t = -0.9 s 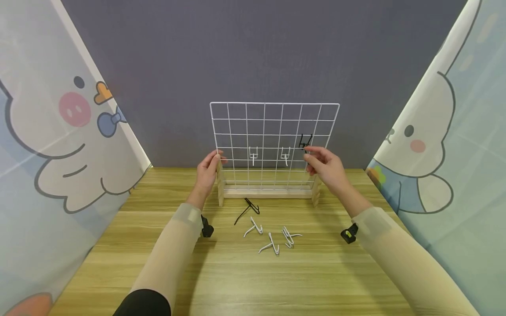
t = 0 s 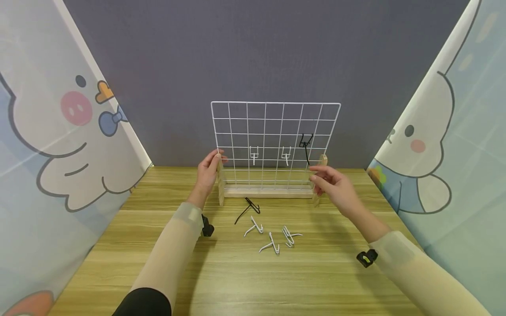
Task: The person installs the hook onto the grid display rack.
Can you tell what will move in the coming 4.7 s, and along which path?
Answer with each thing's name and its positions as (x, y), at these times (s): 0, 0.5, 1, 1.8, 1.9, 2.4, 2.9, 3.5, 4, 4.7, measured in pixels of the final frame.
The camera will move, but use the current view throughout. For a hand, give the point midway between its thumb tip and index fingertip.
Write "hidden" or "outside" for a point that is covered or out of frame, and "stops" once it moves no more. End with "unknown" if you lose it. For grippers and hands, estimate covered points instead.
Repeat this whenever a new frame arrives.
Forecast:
right hand: (311, 174) (301, 202) (295, 222) (296, 232) (296, 232) (294, 234) stops

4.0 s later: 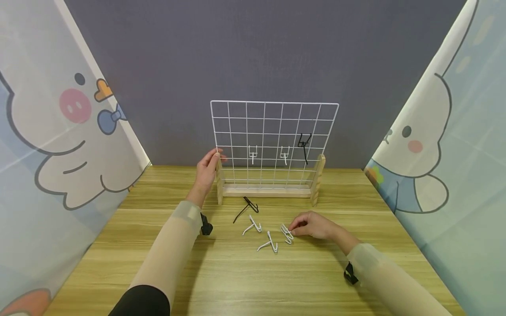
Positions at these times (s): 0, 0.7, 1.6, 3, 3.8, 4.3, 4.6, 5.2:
white wire hook: (288, 233) (286, 228) (286, 221) (278, 189) (264, 169) (261, 159) (259, 149) (255, 137)
right hand: (290, 237) (291, 234) (290, 229) (278, 197) (265, 176) (261, 166) (259, 156) (255, 143)

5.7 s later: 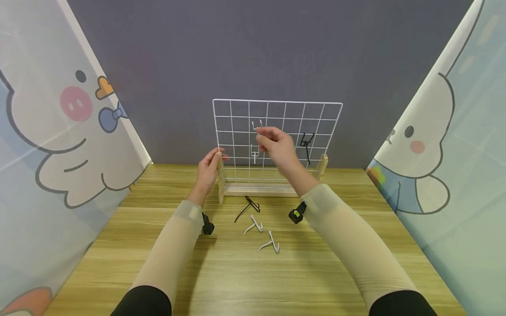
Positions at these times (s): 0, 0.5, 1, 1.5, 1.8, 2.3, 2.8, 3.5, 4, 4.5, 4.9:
right hand: (256, 132) (254, 125) (254, 125) (254, 126) (255, 128) (266, 140) (275, 181) (275, 229) (271, 244) (272, 243) (280, 238)

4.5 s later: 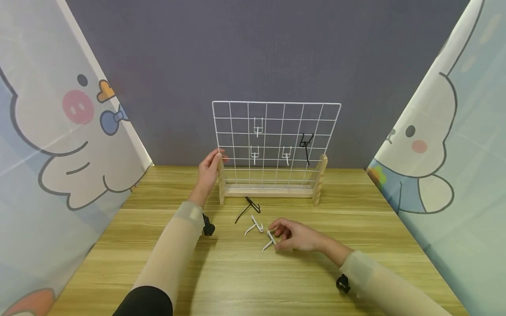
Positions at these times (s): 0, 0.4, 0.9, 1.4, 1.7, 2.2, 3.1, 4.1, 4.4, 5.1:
white wire hook: (271, 241) (275, 240) (275, 239) (277, 239) (277, 240) (277, 240) (276, 239) (279, 235) (279, 233) (280, 220)
right hand: (273, 243) (280, 238) (280, 240) (281, 236) (286, 244) (282, 249) (279, 249) (282, 246) (283, 245) (283, 231)

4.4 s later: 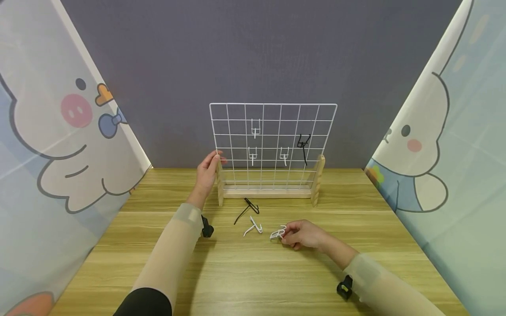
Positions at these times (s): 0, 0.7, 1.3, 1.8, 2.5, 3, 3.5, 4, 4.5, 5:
white wire hook: (278, 233) (279, 220) (285, 202) (285, 187) (305, 151) (320, 135) (324, 128) stops
right hand: (282, 245) (282, 231) (287, 211) (287, 197) (308, 160) (322, 141) (325, 134) (325, 129) stops

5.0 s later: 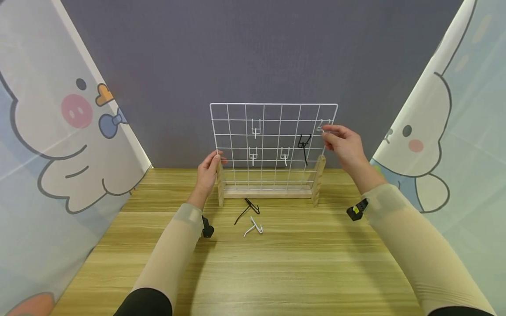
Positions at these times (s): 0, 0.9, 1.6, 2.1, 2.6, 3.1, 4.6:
right hand: (325, 129) (325, 129) (333, 141) (311, 189) (290, 212) (268, 221) (259, 230)

